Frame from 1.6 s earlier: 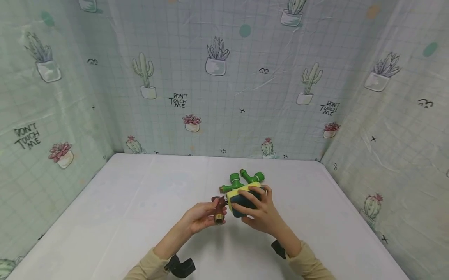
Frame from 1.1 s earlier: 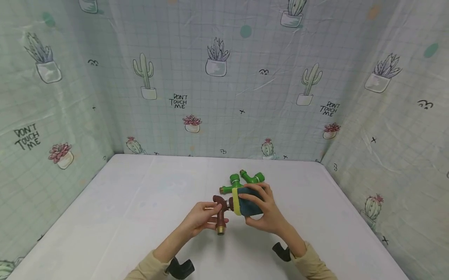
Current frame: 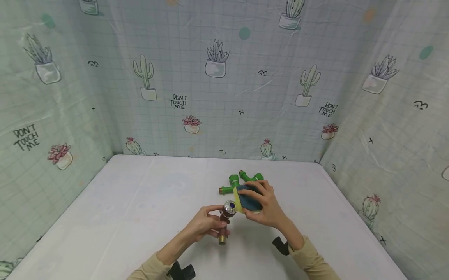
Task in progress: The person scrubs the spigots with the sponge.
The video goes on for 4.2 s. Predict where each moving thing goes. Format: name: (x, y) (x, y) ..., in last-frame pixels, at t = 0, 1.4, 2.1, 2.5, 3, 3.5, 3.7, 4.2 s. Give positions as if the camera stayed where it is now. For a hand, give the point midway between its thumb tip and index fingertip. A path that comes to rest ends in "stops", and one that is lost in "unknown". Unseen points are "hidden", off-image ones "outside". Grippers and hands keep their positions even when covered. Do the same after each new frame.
yellow and dark green sponge: (248, 198) (244, 202) (244, 198) (261, 203) (266, 205) stops
brown spigot: (224, 222) (224, 222) (220, 221) (204, 215) (196, 205) stops
left hand: (226, 216) (226, 216) (221, 210) (205, 203) (197, 191) (198, 194) (199, 190) (196, 184)
right hand: (237, 202) (234, 207) (234, 203) (250, 207) (256, 208) stops

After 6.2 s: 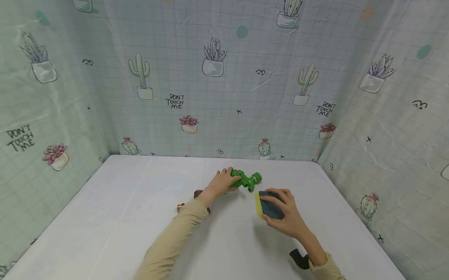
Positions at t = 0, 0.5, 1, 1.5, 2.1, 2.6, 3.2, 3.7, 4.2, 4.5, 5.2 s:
yellow and dark green sponge: (269, 205) (265, 202) (247, 201) (241, 204) (243, 206) (233, 214) (240, 212) (242, 206) (234, 207) (246, 200) (255, 195)
green spigot: (236, 179) (231, 181) (225, 192) (220, 205) (221, 209) (216, 208) (216, 207) (215, 206) (217, 209) (218, 211) (220, 206)
left hand: (238, 184) (233, 185) (226, 195) (219, 191) (218, 195) (216, 198) (213, 198) (210, 196) (215, 195) (214, 196) (210, 200)
right hand: (261, 208) (255, 205) (238, 203) (231, 208) (232, 212) (224, 219) (229, 218) (229, 211) (222, 211) (234, 204) (246, 196)

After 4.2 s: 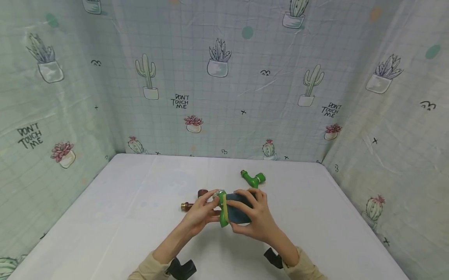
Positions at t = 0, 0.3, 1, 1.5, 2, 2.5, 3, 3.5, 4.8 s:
yellow and dark green sponge: (239, 208) (251, 201) (260, 196) (262, 198) (261, 205) (246, 208) (243, 206) (238, 206) (234, 199)
green spigot: (223, 209) (224, 211) (226, 207) (228, 207) (226, 203) (228, 215) (231, 217) (227, 221) (220, 208)
left hand: (220, 195) (218, 196) (215, 200) (218, 197) (217, 203) (224, 212) (224, 216) (222, 220) (221, 209)
right hand: (227, 211) (239, 204) (251, 197) (253, 199) (252, 207) (236, 212) (234, 212) (229, 219) (225, 201)

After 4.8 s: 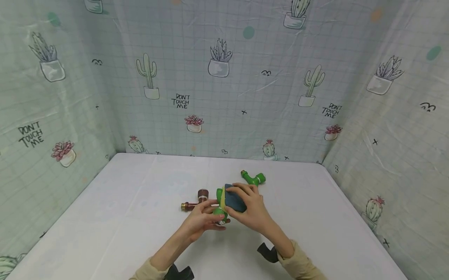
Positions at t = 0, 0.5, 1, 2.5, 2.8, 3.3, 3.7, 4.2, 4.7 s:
yellow and dark green sponge: (234, 198) (242, 203) (242, 201) (241, 196) (239, 198) (257, 192) (250, 196) (255, 209) (254, 209)
left hand: (221, 208) (220, 209) (221, 207) (221, 205) (221, 202) (218, 203) (216, 200) stops
right hand: (225, 200) (232, 207) (232, 203) (231, 197) (227, 202) (246, 194) (240, 201) (245, 213) (244, 216)

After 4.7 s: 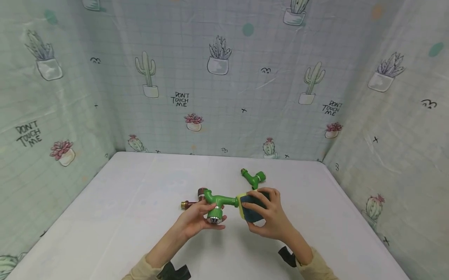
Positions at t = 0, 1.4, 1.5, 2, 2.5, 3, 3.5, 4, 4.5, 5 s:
yellow and dark green sponge: (253, 207) (257, 206) (257, 203) (253, 208) (255, 214) (251, 209) (243, 206) (253, 207) (243, 221) (242, 208)
left hand: (214, 200) (219, 203) (219, 201) (218, 195) (212, 191) (213, 193) (216, 195) (213, 195) (214, 190) (219, 195)
right hand: (242, 214) (249, 209) (248, 207) (244, 213) (245, 222) (243, 215) (233, 212) (244, 213) (234, 226) (230, 213)

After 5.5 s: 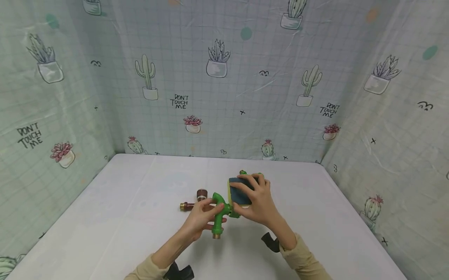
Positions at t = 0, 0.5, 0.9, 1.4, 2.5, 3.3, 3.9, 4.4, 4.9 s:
yellow and dark green sponge: (241, 191) (238, 211) (242, 222) (246, 205) (242, 205) (243, 202) (242, 212) (242, 209) (252, 208)
green spigot: (222, 212) (217, 209) (214, 202) (222, 209) (220, 209) (219, 209) (217, 205) (218, 207) (222, 206)
left hand: (222, 203) (217, 199) (207, 193) (220, 201) (223, 212) (220, 206) (214, 199) (220, 205) (217, 200)
right hand: (230, 195) (226, 217) (230, 230) (235, 210) (231, 209) (231, 207) (230, 223) (229, 220) (242, 213)

